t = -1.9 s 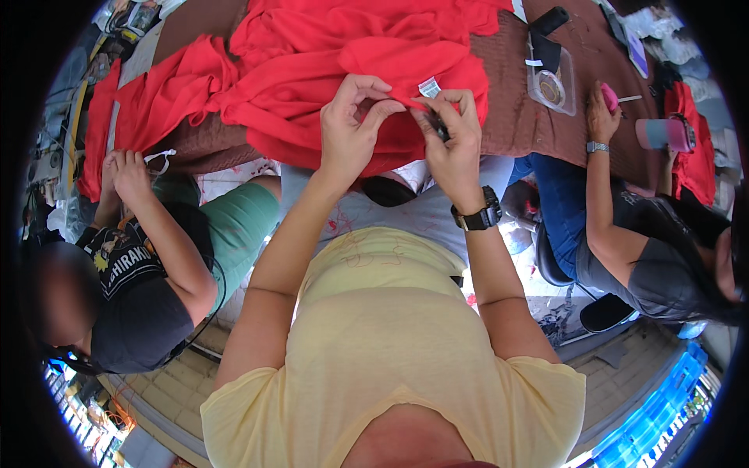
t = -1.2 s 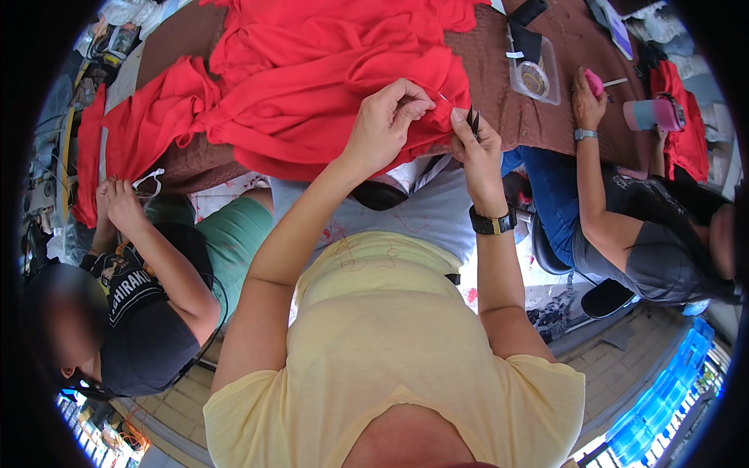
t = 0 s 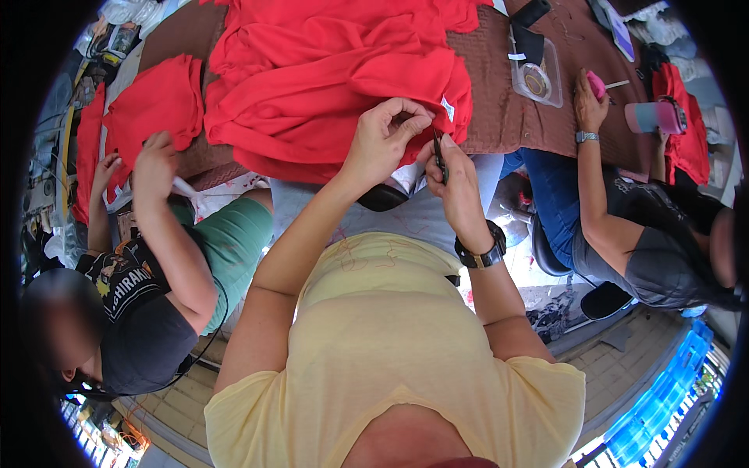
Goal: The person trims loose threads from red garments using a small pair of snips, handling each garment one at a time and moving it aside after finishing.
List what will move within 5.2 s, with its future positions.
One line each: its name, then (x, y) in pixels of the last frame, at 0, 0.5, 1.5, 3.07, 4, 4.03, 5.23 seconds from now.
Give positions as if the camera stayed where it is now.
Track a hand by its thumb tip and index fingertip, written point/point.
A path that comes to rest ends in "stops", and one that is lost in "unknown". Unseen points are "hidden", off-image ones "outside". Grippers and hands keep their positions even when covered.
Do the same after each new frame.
small black thread snips: (440, 157) (440, 157) (467, 146) hidden hidden hidden hidden
red T-shirt: (339, 94) (337, 98) (338, 89) (333, 137) (358, 90) (356, 90) (209, 98)
left hand: (425, 120)/(426, 117) (424, 124)/(425, 123) (362, 91)/(385, 94) (178, 292)/(175, 257) (285, 179)/(277, 183) (282, 182)/(273, 182) (191, 144)/(218, 118)
right hand: (448, 136)/(421, 162) (444, 123)/(429, 153) (439, 133)/(447, 117) (534, 179)/(543, 168) (233, 100)/(232, 100) (234, 97)/(230, 99) outside

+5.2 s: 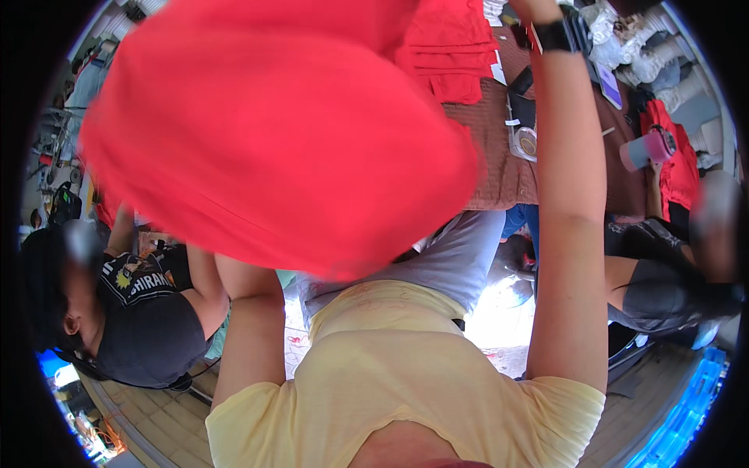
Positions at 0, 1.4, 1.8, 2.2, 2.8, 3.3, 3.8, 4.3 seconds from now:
small black thread snips: hidden (627, 37) (588, 79) (546, 122) (492, 173) hidden hidden hidden
red T-shirt: (281, 135) (370, 73) (371, 50) (384, 17) (378, 42) (378, 42) hidden hidden
red T-shirt: hidden (354, 192) (354, 192) (354, 192) (354, 192) (367, 155) (362, 72) (330, 162)
left hand: (253, 169)/(274, 155) (133, 54)/(124, 35) (142, 19)/(140, 16) outside (375, 231)/(374, 211) (313, 125)/(310, 120) (290, 22)/(276, 6) (191, 56)/outside
right hand: outside (599, 21)/(601, 13) outside outside (465, 172)/(478, 159) (433, 172)/(449, 133) (421, 73)/(447, 53) (559, 14)/outside

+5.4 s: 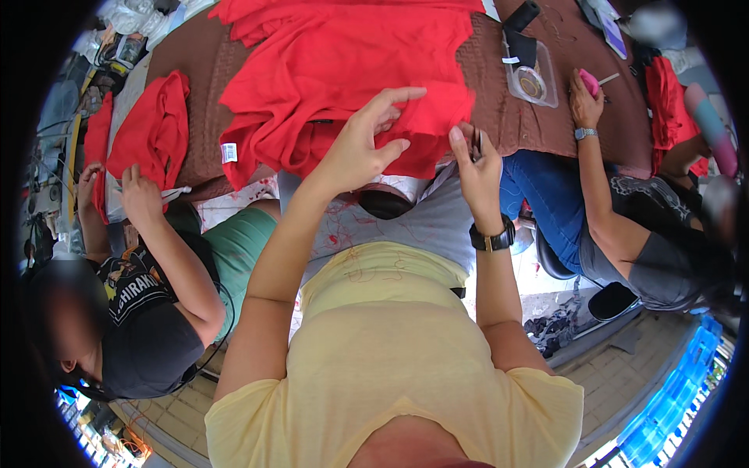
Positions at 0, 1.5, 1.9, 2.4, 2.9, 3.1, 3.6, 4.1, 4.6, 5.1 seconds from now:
small black thread snips: (475, 143) (479, 136) (441, 146) (442, 147) (461, 136) (469, 131) (482, 111) (479, 132) (477, 137) (471, 138)
red T-shirt: (345, 80) (357, 78) stops
left hand: (407, 145)/(419, 97) (428, 121)/(424, 119) (425, 123)/(423, 122) (428, 129)/(427, 129) (432, 166)/(423, 150) (422, 135)/(417, 107) (436, 132)/(424, 120) (435, 119)/(432, 115) (437, 120)/(431, 117) (437, 123)/(432, 124)
right hand: (453, 131)/(456, 130) (453, 121)/(452, 123) (451, 132)/(431, 155) (441, 127)/(430, 148) (450, 129)/(455, 151) (443, 120)/(448, 119) (461, 96)/(466, 117) (468, 108)/(470, 123) (467, 113)/(467, 128) (464, 112)/(464, 129)

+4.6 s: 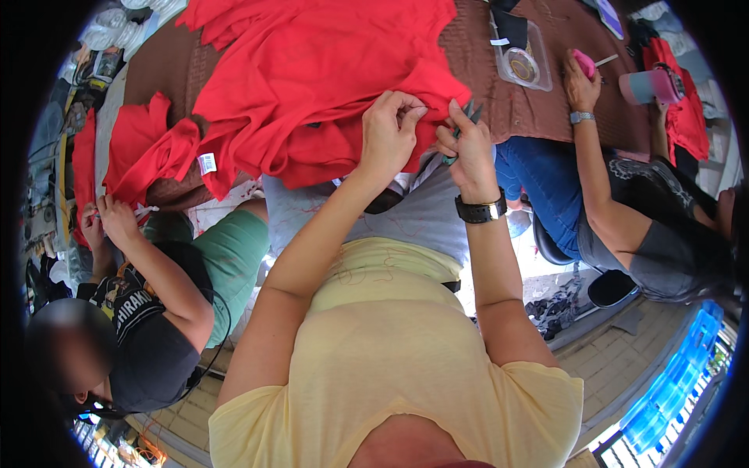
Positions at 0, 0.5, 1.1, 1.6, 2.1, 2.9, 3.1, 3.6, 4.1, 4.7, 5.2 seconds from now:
small black thread snips: (465, 126) (458, 128) (457, 125) (427, 143) (471, 135) (464, 94) (463, 91) (429, 119) (432, 120) (401, 142) (442, 132)
left hand: (420, 109)/(415, 107) (421, 112)/(416, 114) (412, 115)/(409, 116) (411, 117)/(409, 116) (393, 117)/(389, 105) (398, 104)/(391, 87) (407, 112)/(404, 91) (390, 95)/(389, 96) (376, 109)/(377, 110) (381, 118)/(381, 121) (379, 111)/(380, 109)
right hand: (453, 101)/(454, 117) (449, 100)/(450, 118) (428, 118)/(436, 109) (433, 117)/(414, 147) (444, 119)/(453, 130) (430, 86)/(431, 82) (430, 83)/(433, 81) (405, 109)/(406, 98) (403, 111)/(404, 107) (406, 116)/(387, 147) (415, 117)/(419, 123)

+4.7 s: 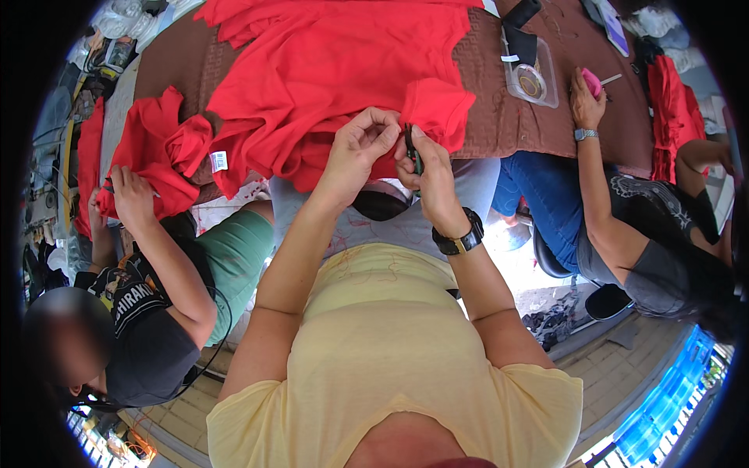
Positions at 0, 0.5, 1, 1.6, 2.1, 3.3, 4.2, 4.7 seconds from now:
small black thread snips: (413, 152) (454, 145) (456, 146) (459, 143) (460, 140) hidden (449, 123) (443, 129)
left hand: (396, 128)/(396, 131) (394, 121)/(395, 119) (386, 118)/(388, 117) (397, 125)/(398, 120) (399, 128)/(397, 128) (392, 163)/(389, 163) (402, 112)/(396, 98) (397, 116)/(399, 121)
right hand: (419, 128)/(400, 156) (428, 129)/(432, 135) (424, 133)/(425, 127) (425, 131)/(427, 126) (425, 131)/(426, 125) (429, 125)/(411, 155) (426, 111)/(425, 108) (423, 123)/(422, 124)

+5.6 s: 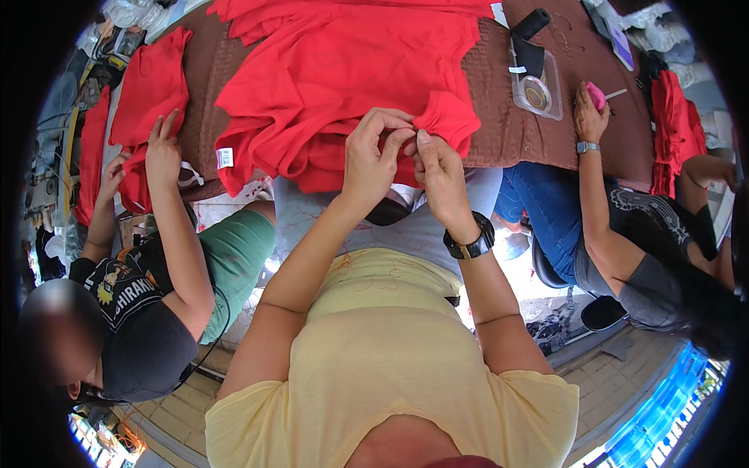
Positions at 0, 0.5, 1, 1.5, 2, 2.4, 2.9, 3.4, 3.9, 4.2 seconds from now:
small black thread snips: (435, 154) (427, 164) (429, 165) (488, 147) (463, 117) (478, 129) (484, 126) (495, 131) (473, 94) (557, 42)
left hand: (407, 127)/(404, 126) (406, 133)/(403, 133) (407, 136)/(405, 136) (395, 171)/(388, 148) (391, 133)/(391, 123) (380, 132)/(378, 133) (415, 141)/(406, 124) (406, 101)/(418, 102) (373, 91)/(366, 59) (294, 138)/(279, 125)
right hand: (425, 133)/(408, 155) (422, 130)/(413, 156) (420, 132)/(419, 161) (461, 147)/(455, 152) (437, 120)/(438, 108) (454, 123)/(463, 118) (455, 111)/(461, 106) (465, 105)/(481, 86) (437, 75)/(446, 77) (513, 11)/(512, 13)

